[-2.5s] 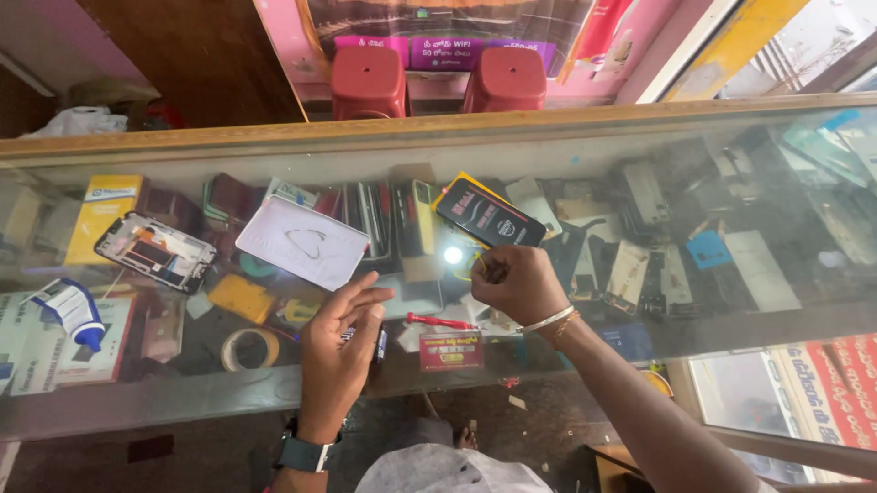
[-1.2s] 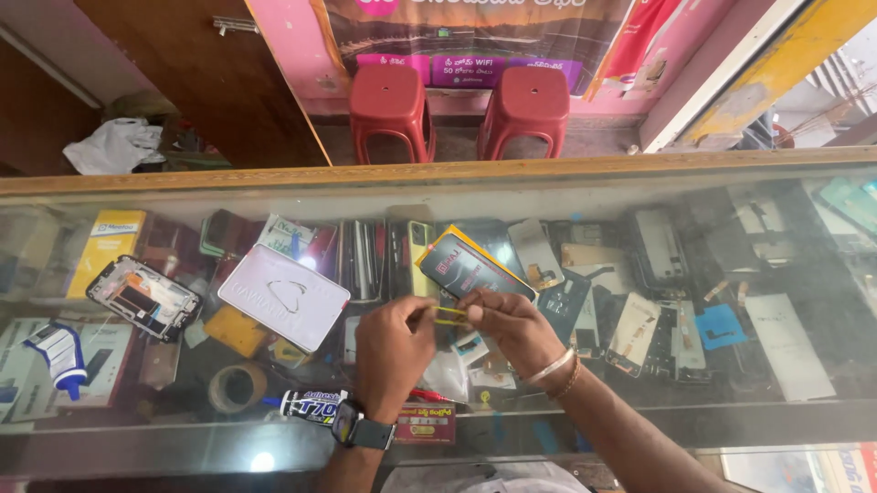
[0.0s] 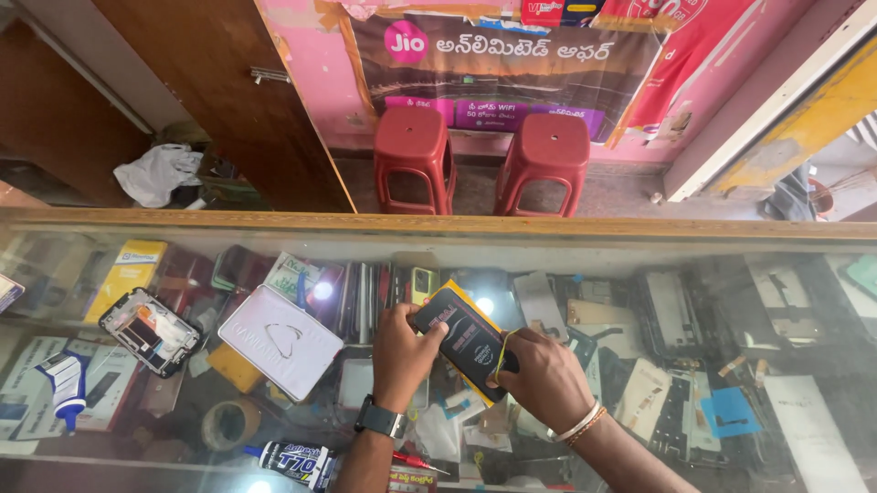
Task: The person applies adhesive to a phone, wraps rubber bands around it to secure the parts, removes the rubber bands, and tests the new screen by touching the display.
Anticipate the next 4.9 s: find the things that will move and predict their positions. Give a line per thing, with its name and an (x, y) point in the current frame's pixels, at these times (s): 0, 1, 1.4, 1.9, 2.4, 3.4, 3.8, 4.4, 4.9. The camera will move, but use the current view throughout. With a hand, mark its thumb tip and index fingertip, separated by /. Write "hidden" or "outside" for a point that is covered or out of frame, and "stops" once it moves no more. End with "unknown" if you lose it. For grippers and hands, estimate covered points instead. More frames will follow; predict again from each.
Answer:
black smartphone: (466, 342) (491, 363) (503, 354) (507, 359) (506, 365) (402, 367) (396, 313) (441, 340) (382, 311)
yellow rubber band: (502, 356) (535, 321) (559, 328) (554, 337) (527, 353) (513, 329) (406, 315) (435, 309) (376, 277)
left hand: (443, 324)/(420, 312) (493, 355)/(494, 341) (497, 356)/(498, 334) (494, 372)/(493, 356) (515, 390)/(513, 311) (388, 354)/(370, 309) (373, 290)/(353, 284) (433, 334)/(435, 300) (385, 287)/(359, 254)
right hand: (493, 383)/(499, 347) (519, 330)/(512, 315) (538, 340)/(534, 318) (545, 359)/(533, 329) (530, 364)/(514, 352) (649, 326)/(647, 364) (441, 405)/(457, 396) (453, 386)/(486, 362) (503, 303)/(499, 320)

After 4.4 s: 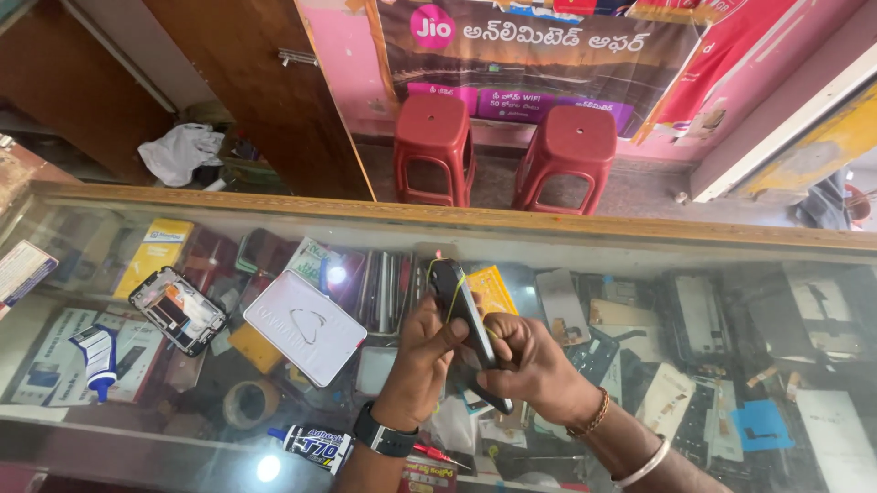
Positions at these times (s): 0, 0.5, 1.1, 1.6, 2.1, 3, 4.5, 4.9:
black smartphone: (469, 333) (407, 300) (438, 267) (417, 287) (417, 334) (432, 317) (444, 342) (440, 340)
yellow rubber band: (463, 301) (403, 265) (453, 267) (428, 287) (417, 333) (432, 312) (432, 329) (429, 325)
left hand: (461, 326)/(463, 292) (413, 276)/(386, 241) (424, 244)/(411, 234) (381, 255)/(408, 256) (359, 299)/(385, 272) (414, 292)/(407, 264) (420, 342)/(421, 262) (423, 342)/(420, 264)
right hand: (480, 380)/(514, 359) (534, 298)/(529, 315) (467, 380)/(458, 330) (518, 392)/(502, 355) (497, 378)/(484, 344) (498, 380)/(503, 351) (515, 414)/(493, 370) (497, 426)/(469, 338)

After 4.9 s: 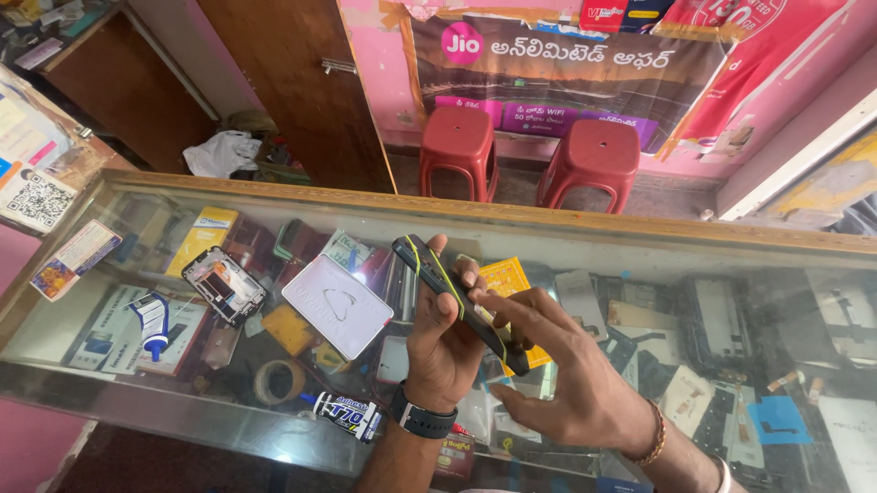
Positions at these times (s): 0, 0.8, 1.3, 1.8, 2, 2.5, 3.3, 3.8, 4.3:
black smartphone: (462, 304) (531, 320) (528, 318) (523, 310) (523, 310) (523, 310) (539, 332) (536, 304) (521, 329)
yellow rubber band: (452, 290) (527, 313) (529, 308) (522, 304) (522, 304) (522, 304) (534, 336) (538, 305) (523, 324)
yellow rubber band: hidden (452, 359) (449, 356) (497, 368) (507, 355) (508, 344) (643, 372) (641, 376) (580, 296)
flat yellow box: (513, 301) (513, 301) (513, 301) (513, 301) (513, 301) (513, 301) (513, 301) (556, 310) (520, 289)
left hand: (447, 303)/(445, 240) (459, 387)/(446, 368) (444, 370)/(436, 371) (491, 388)/(477, 374) (499, 381)/(485, 368) (466, 335)/(454, 332) (501, 336)/(560, 309) (519, 332)/(542, 299) (524, 330)/(550, 332)
right hand: (511, 389)/(488, 304) (566, 346)/(566, 333) (527, 361)/(524, 345) (494, 386)/(485, 366) (500, 382)/(502, 375) (559, 360)/(549, 365) (640, 370)/(625, 364) (636, 373)/(623, 363) (565, 297)/(562, 298)

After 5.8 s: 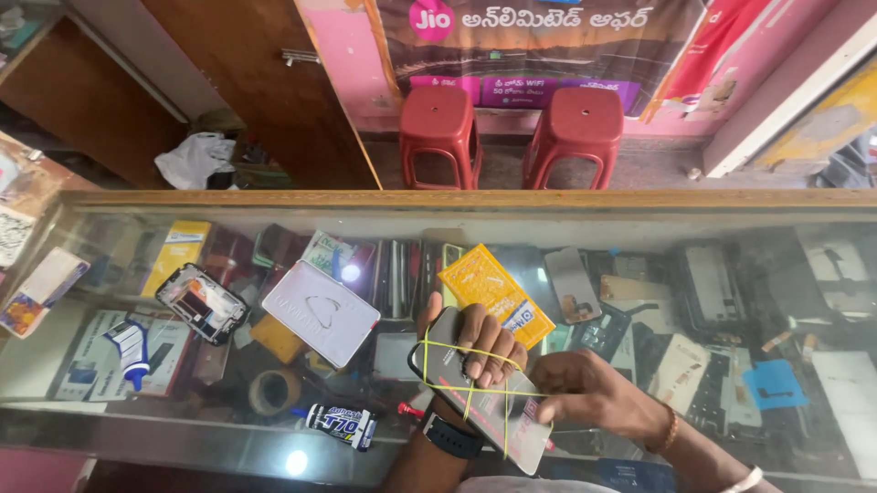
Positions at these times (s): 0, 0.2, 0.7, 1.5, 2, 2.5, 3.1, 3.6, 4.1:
black smartphone: (482, 390) (499, 390) (533, 379) (454, 317) (522, 337) (501, 350) (486, 307) (424, 271) (467, 260)
yellow rubber band: (470, 396) (488, 393) (538, 380) (449, 325) hidden hidden hidden hidden hidden
yellow rubber band: (491, 390) (499, 387) (522, 372) (484, 317) (525, 339) (496, 354) (491, 309) (424, 272) (467, 260)
left hand: (433, 291)/(459, 347) (456, 300)/(473, 343) (507, 401)/(527, 297) (467, 364)/(456, 288) (506, 359)/(521, 325) (516, 388)/(514, 298) (518, 320)/(480, 254) (396, 233)/(428, 217) (409, 235)/(452, 209)
right hand: (539, 405)/(544, 405) (532, 419)/(562, 390) (544, 387)/(565, 369) (594, 323)/(582, 347) (537, 318)/(531, 317) (599, 303)/(557, 314) (526, 357)/(517, 325) (570, 370)/(539, 337) (526, 277)/(525, 260)

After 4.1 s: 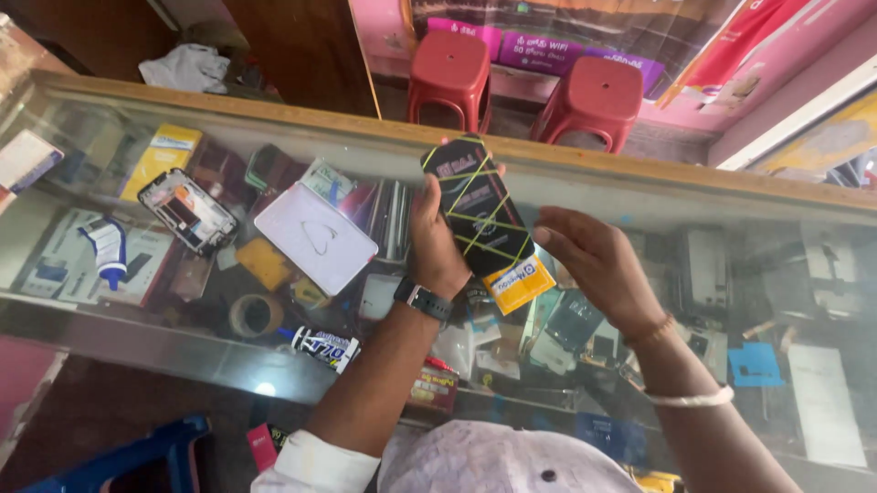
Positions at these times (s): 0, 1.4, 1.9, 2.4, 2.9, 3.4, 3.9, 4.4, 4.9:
black smartphone: (478, 207) (419, 242) (416, 260) (418, 261) (426, 256) (430, 244) (447, 267) (448, 262) (444, 257)
yellow rubber band: (478, 207) (422, 235) (416, 253) (418, 249) (428, 248) (430, 244) (447, 267) (448, 262) (444, 257)
left hand: (422, 170)/(471, 151) (412, 218)/(395, 166) (415, 232)/(403, 184) (422, 237)/(408, 174) (434, 231)/(419, 176) (425, 216)/(409, 165) (409, 203)/(438, 187) (409, 200)/(436, 181) (390, 211)/(447, 230)
right hand: (538, 232)/(538, 216) (449, 224)/(446, 208) (437, 243)/(435, 235) (449, 215)/(437, 187) (473, 201)/(456, 189) (487, 232)/(437, 229) (488, 249)/(426, 244) (489, 242)/(429, 237) (484, 228)/(434, 229)

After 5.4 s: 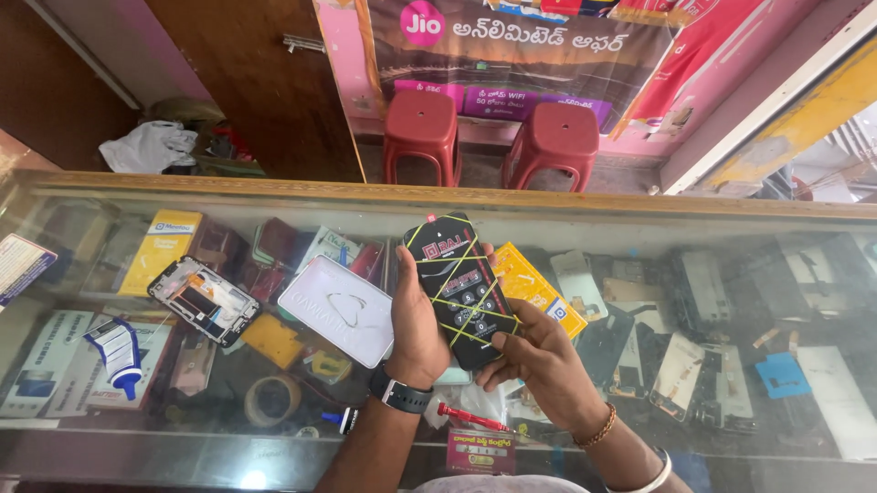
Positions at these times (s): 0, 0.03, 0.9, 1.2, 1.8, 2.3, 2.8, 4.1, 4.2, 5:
black smartphone: (462, 290) (462, 290) (485, 309) (481, 310) (481, 310) (473, 304) (458, 302) (468, 300) stops
yellow rubber band: (462, 290) (462, 290) (485, 309) (481, 310) (481, 310) (473, 304) (458, 302) (468, 300) stops
left hand: (393, 248)/(463, 233) (394, 248)/(464, 233) (429, 250)/(495, 250) (426, 253)/(491, 251) (428, 253)/(488, 252) (414, 256)/(475, 245) (386, 268)/(451, 244) (399, 263)/(463, 240) stops
right hand: (499, 335)/(486, 310) (500, 334)/(487, 310) (504, 279)/(487, 278) (506, 283)/(500, 278) (506, 282)/(495, 286) (535, 308)/(511, 315) (514, 370)/(485, 319) (497, 332)/(478, 306) (507, 322)/(490, 297) (518, 339)/(497, 311)

